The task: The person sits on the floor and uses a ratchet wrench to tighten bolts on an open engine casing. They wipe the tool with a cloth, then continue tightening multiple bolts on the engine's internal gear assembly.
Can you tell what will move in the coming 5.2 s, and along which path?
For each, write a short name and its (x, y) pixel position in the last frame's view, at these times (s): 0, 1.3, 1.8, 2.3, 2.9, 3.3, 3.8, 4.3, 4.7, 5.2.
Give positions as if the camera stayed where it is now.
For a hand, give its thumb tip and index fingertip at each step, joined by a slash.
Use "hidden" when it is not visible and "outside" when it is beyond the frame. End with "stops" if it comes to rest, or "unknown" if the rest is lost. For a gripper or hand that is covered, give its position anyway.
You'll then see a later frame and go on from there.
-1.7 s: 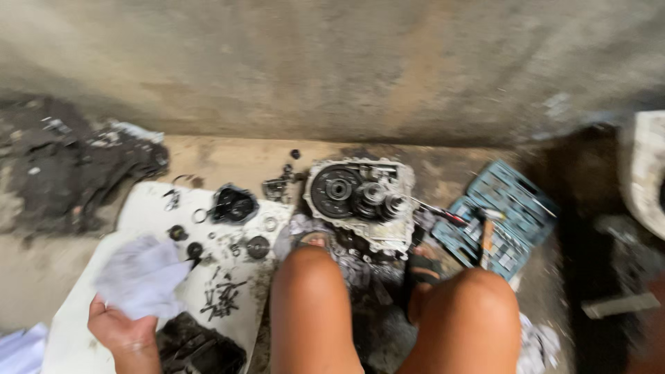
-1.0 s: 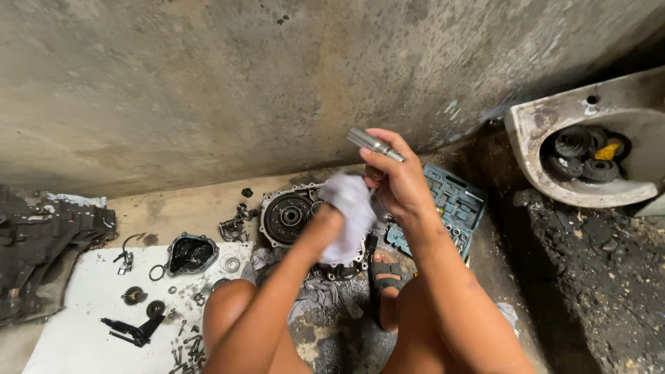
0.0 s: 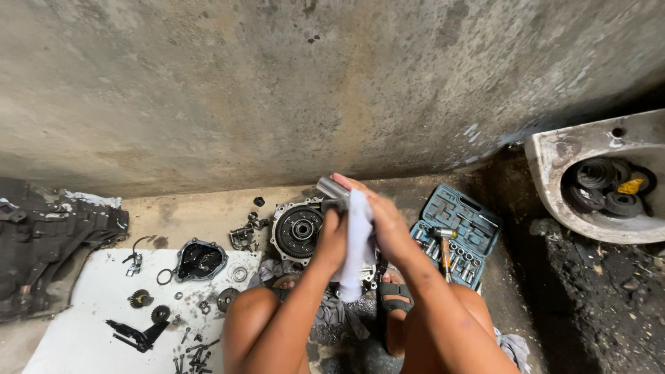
white wiping cloth: (356, 241) (156, 246) (152, 277) (170, 254) (198, 242) (194, 258) (336, 240) (324, 230) (351, 260) (344, 260)
steel sliding T-bar wrench handle: (348, 216) (341, 348) outside (354, 365) (356, 351) (357, 342) (447, 215) (342, 218) (443, 233) (438, 237)
deep chrome socket: (334, 189) (211, 222) (211, 222) (206, 226) (187, 216) (175, 230) (323, 218) (310, 207) (344, 236) (342, 231)
left hand: (351, 205)/(357, 202) (106, 247)/(135, 230) (126, 257)/(110, 258) (203, 221)/(189, 233) (197, 222)/(187, 234) (180, 227)/(181, 237) (320, 178)/(323, 214) (307, 169)/(312, 205) (350, 200)/(348, 229) (345, 198)/(345, 233)
right hand: (362, 196)/(340, 180) (359, 254)/(367, 257) (379, 343)/(387, 351) (379, 344)/(386, 352) (370, 334)/(378, 341) (369, 315)/(370, 320) (482, 180)/(450, 197) (359, 223)/(351, 238) (505, 210)/(474, 240) (511, 214)/(478, 242)

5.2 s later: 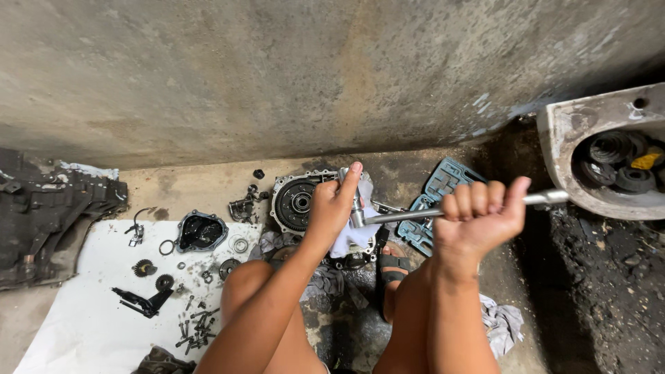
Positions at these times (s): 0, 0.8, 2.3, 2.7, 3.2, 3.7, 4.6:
white wiping cloth: (356, 233) (361, 212) (341, 204) (360, 218) (368, 233) (310, 199) (355, 231)
steel sliding T-bar wrench handle: (461, 209) (437, 207) (354, 189) (320, 189) (293, 208) (387, 166) (379, 201)
deep chrome socket: (354, 204) (343, 205) (319, 151) (349, 155) (387, 171) (394, 176) (445, 163)
left hand: (356, 169)/(357, 206) (332, 180)/(349, 208) (301, 162)/(330, 170) (332, 170)/(359, 172) (365, 182)/(370, 183) (377, 187)/(372, 181) (351, 172)/(368, 186)
right hand: (537, 183)/(498, 214) (472, 177)/(448, 212) (459, 165)/(437, 166) (435, 171)/(391, 150) (413, 173)/(375, 155) (385, 175)/(368, 181) (474, 169)/(439, 172)

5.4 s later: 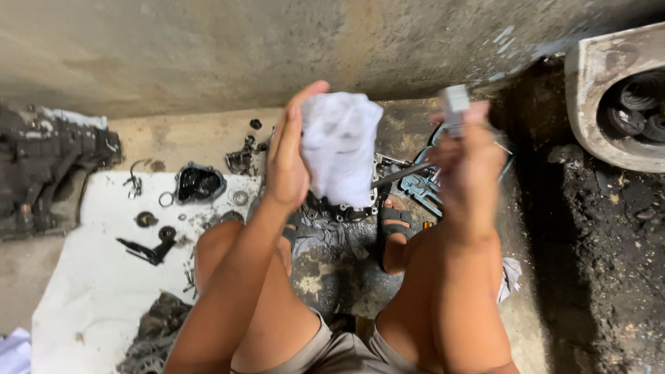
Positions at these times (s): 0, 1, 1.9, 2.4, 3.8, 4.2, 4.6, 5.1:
white wiping cloth: (340, 145) (227, 313) (138, 291) stops
steel sliding T-bar wrench handle: (418, 168) (415, 185) (285, 195) (252, 185) (249, 165) (248, 165) (250, 163) (257, 168)
deep chrome socket: (455, 106) (425, 128) (317, 144) (279, 172) hidden hidden hidden hidden
left hand: (308, 114)/(325, 90) (231, 281)/(223, 276) (251, 212)/(252, 204) (253, 197)/(230, 207) (267, 175)/(244, 178) (261, 171)/(239, 173) stops
right hand: (479, 115)/(443, 124) (435, 132)/(418, 137) (328, 140)/(313, 148) (284, 164)/(280, 168) (270, 151)/(278, 157) (263, 145)/(273, 160) (267, 148)/(277, 154) (363, 230)/(344, 226)

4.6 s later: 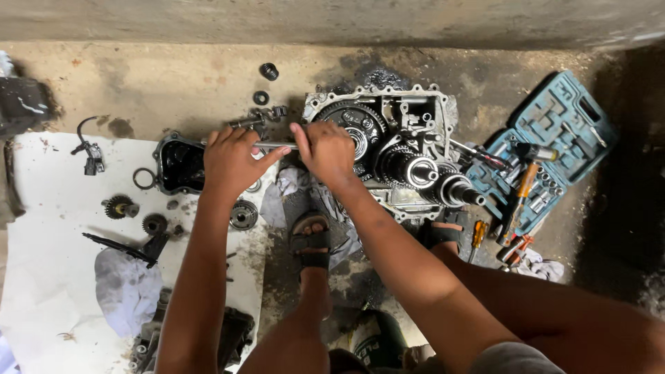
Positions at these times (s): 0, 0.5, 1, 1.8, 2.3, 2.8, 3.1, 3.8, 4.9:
steel sliding T-bar wrench handle: (268, 145) (275, 146) (276, 154) (303, 150) (306, 149) (254, 189) (251, 207) (272, 200) (281, 206)
deep chrome socket: hidden hidden (326, 155) (330, 129) (336, 130) (292, 159) (286, 182) (298, 165) (307, 173)
red and black screwdriver: (488, 159) (488, 159) (488, 159) (488, 159) (488, 159) (490, 155) (635, 87) (462, 129) (462, 129)
orange-handled screwdriver: (478, 235) (478, 235) (478, 235) (478, 235) (478, 235) (478, 235) (478, 235) hidden (388, 93)
left hand: (286, 154)/(253, 154) (285, 154)/(252, 152) (286, 159)/(254, 157) (303, 157)/(288, 166) (303, 156)/(290, 162) (260, 191)/(257, 195) (259, 207)/(259, 219) (278, 206)/(272, 223) (282, 210)/(279, 217)
right hand: (297, 128)/(310, 136) (404, 223)/(380, 216) (381, 200)/(364, 199) (386, 206)/(367, 203) (476, 202)/(456, 212) (506, 138)/(502, 147) (615, 68)/(608, 76) (462, 237)/(467, 237) (376, 114)/(378, 88)

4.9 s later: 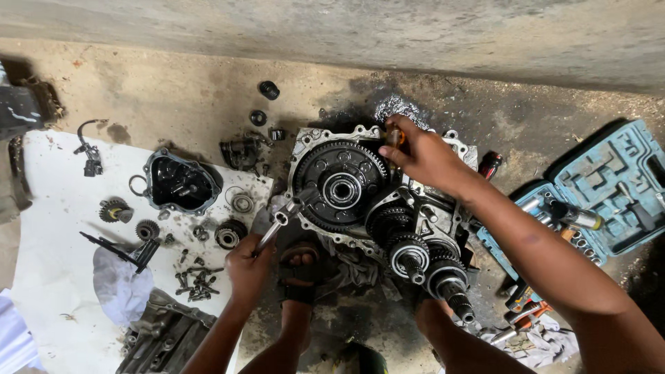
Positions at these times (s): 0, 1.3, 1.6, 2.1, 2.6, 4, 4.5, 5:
steel sliding T-bar wrench handle: (270, 232) (293, 199) (325, 173) (326, 164) (331, 164) (331, 167) (337, 162) (341, 171)
deep chrome socket: (303, 198) (328, 170) (363, 147) (354, 134) (350, 130) (339, 126) (343, 129) (349, 134)
left hand: (271, 237)/(267, 243) (296, 206)/(283, 220) (329, 181)/(330, 180) (331, 175)/(336, 172) (316, 178)/(321, 166) (317, 185)/(314, 176) (318, 185)/(313, 179) (321, 188)/(315, 184)
right hand: (382, 151)/(390, 119) (381, 139)/(391, 120) (381, 137)/(391, 117) (379, 136)/(390, 116) (379, 137)/(388, 118) (379, 139)/(389, 131) (379, 140)/(392, 129) (379, 143)/(394, 134)

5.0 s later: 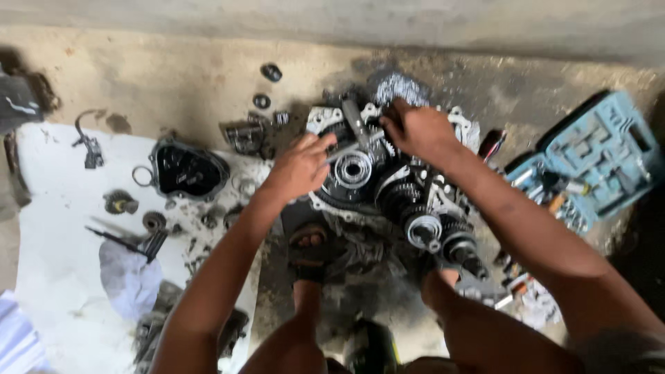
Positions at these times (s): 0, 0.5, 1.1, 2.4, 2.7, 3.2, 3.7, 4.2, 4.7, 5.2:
steel sliding T-bar wrench handle: (345, 151) (309, 157) (281, 159) (268, 138) (265, 138) (277, 99) (269, 118) (182, 259) (227, 217) (299, 146)
deep chrome socket: (351, 113) (324, 122) (276, 120) hidden (273, 125) (285, 82) (277, 101) hidden hidden hidden
open engine casing with gears: (393, 177) (393, 177) (386, 177) (377, 172) (381, 159) (396, 131) (403, 124) stops
orange-handled screwdriver: (388, 112) (412, 62) stops
left hand: (326, 168)/(319, 164) (307, 170)/(305, 166) (295, 154)/(297, 163) (283, 140)/(280, 157) (280, 141)/(280, 154) (295, 99)/(290, 115) (286, 115)/(290, 113) (200, 267)/(200, 278) (232, 235)/(219, 231) (296, 165)/(283, 165)
right hand: (382, 121)/(396, 111) (497, 145)/(492, 145) (482, 153)/(463, 162) (500, 173)/(495, 191) (508, 154)/(496, 162) (529, 123)/(516, 141) (538, 105)/(522, 118) (547, 247)/(535, 245) (450, 210)/(444, 209) (405, 208)/(403, 205)

